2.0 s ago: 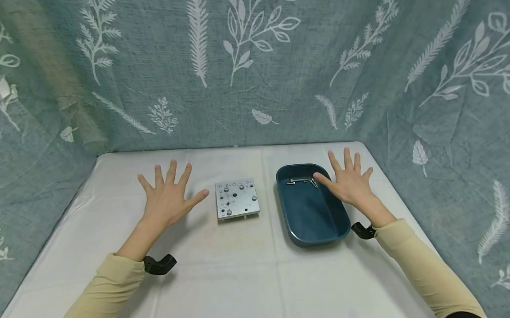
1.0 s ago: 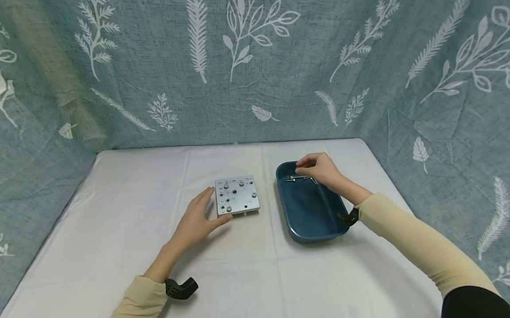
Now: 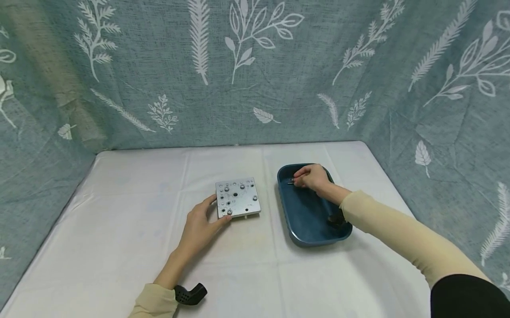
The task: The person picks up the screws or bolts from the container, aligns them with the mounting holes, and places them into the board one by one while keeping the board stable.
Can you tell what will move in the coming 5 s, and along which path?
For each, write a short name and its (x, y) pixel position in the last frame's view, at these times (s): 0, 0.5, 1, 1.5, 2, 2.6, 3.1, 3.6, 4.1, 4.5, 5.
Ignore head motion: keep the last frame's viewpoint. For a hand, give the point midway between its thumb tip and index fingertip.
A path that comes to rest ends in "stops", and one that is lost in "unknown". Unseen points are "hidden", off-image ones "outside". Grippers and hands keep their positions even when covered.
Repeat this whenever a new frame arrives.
small silver screw: (292, 183) (292, 183) (290, 183) (290, 184) (292, 182) (290, 176) (265, 181) (239, 194) (231, 201) stops
right hand: (284, 180) (284, 181) (282, 182) (283, 183) (284, 181) (282, 174) (258, 180) (230, 194) (224, 196) (223, 196) (219, 199)

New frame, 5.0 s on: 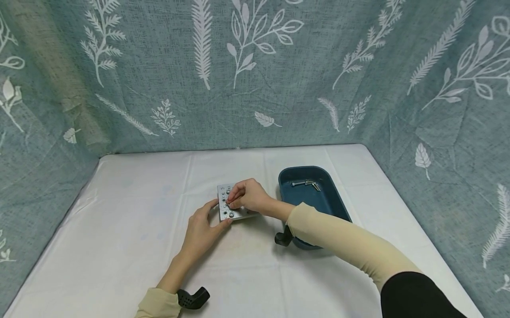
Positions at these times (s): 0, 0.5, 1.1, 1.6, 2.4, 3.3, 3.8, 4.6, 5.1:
long silver bolt: (299, 183) (299, 183) (299, 183) (299, 183) (298, 184) (295, 186) (296, 182) (284, 177) (251, 190)
right hand: (220, 202) (222, 202) (266, 156) (281, 174) (282, 184) (279, 188) (281, 182) (278, 170) (247, 181)

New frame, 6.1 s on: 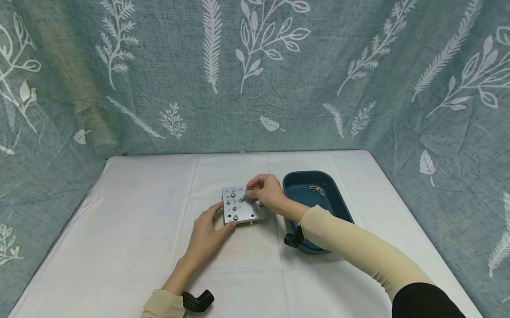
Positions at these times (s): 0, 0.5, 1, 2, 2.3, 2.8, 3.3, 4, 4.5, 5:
right hand: (238, 190) (231, 198) (233, 198) (298, 186) (300, 186) (301, 187) (298, 190) (297, 197) (295, 201) (293, 199)

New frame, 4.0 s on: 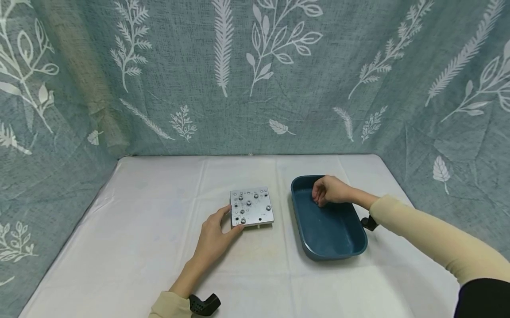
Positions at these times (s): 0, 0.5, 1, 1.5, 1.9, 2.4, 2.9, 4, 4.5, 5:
small silver screw: (316, 202) (314, 204) (313, 204) (318, 194) (311, 191) (278, 195) (247, 201) (237, 215) stops
right hand: (305, 200) (303, 205) (301, 203) (305, 189) (299, 183) (268, 186) (238, 192) (228, 207) (229, 208) (275, 175)

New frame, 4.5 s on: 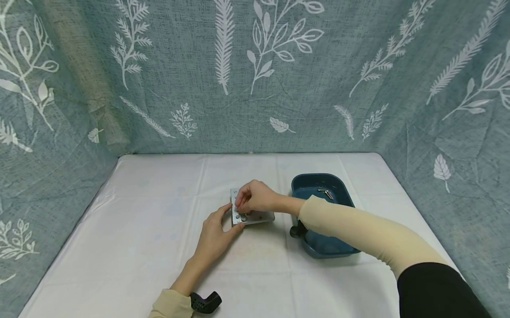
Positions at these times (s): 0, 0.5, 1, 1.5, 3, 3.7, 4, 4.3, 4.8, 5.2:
small silver screw: (321, 190) (321, 190) (321, 190) hidden (317, 196) (317, 196) (316, 196) (315, 197) (313, 199) (308, 186)
right hand: (230, 206) (276, 173) (309, 187) (308, 190) (304, 193) (304, 195) (303, 196) (302, 196) (301, 196) (294, 180)

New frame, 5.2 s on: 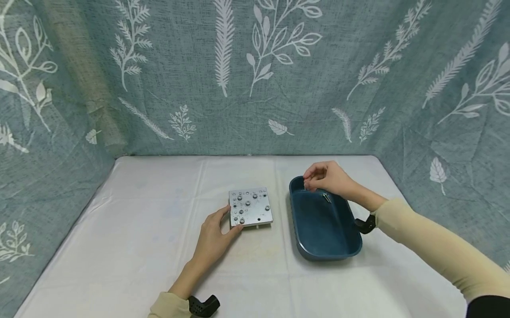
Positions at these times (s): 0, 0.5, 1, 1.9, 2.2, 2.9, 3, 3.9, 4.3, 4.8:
small silver screw: (306, 188) (268, 207) (261, 216) stops
small silver screw: (325, 197) (325, 197) (325, 197) (325, 197) (325, 197) (325, 197) (325, 197) (313, 206) (309, 208) (307, 209)
right hand: (292, 182) (260, 199) (253, 209) (249, 217) (251, 214) (307, 180) (308, 182) (301, 207) (298, 209) (296, 208)

